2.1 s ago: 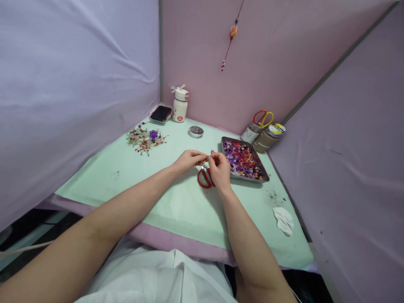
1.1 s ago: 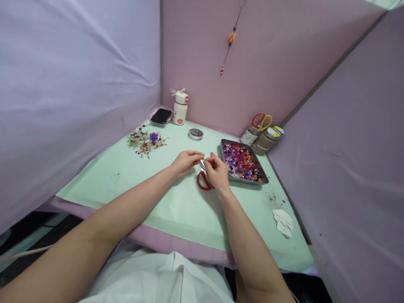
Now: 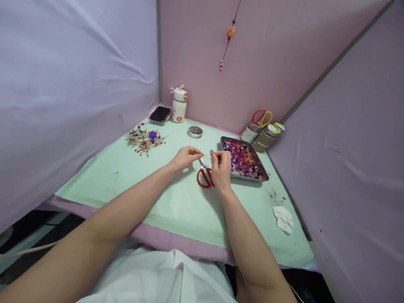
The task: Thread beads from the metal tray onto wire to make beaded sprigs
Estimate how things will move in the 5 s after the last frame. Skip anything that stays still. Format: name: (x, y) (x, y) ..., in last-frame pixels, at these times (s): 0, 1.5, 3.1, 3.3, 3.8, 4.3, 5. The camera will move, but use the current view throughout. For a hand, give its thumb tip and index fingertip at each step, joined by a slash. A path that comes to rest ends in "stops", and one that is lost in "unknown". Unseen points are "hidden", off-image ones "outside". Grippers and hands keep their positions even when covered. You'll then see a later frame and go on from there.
thin wire with beads: (206, 156) (201, 159) (190, 155) (192, 159) (191, 161) (185, 160) (187, 157)
left hand: (204, 155)/(203, 155) (195, 159)/(198, 161) (181, 145)/(184, 150) (183, 149)/(185, 155) (181, 147)/(179, 152) (205, 164)/(208, 164) (205, 161)/(204, 163)
right hand: (214, 155)/(213, 158) (210, 158)/(209, 161) (213, 161)/(210, 165) (213, 162)/(210, 166) (214, 164)/(209, 169) (210, 163)/(207, 166) (210, 161)/(208, 165)

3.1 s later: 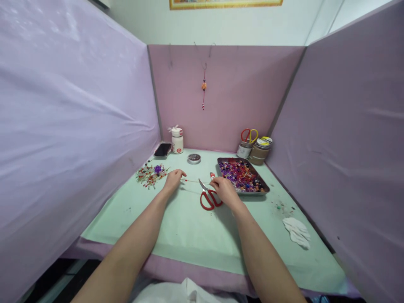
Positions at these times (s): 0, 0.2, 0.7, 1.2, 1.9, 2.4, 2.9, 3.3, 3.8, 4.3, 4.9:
left hand: (182, 174)/(186, 177) (185, 177)/(188, 182) (183, 175)/(183, 180) (206, 187)/(209, 186) (205, 184)/(206, 186) (204, 183)/(205, 185) (202, 178)/(201, 179) stops
right hand: (212, 183)/(211, 187) (213, 183)/(211, 188) (214, 185)/(210, 191) (210, 185)/(208, 189) (210, 183)/(209, 187) (227, 173)/(225, 174) (229, 182)/(231, 184) (236, 173)/(233, 171) (237, 176)/(233, 176) (234, 180)/(232, 181) (234, 181)/(233, 182)

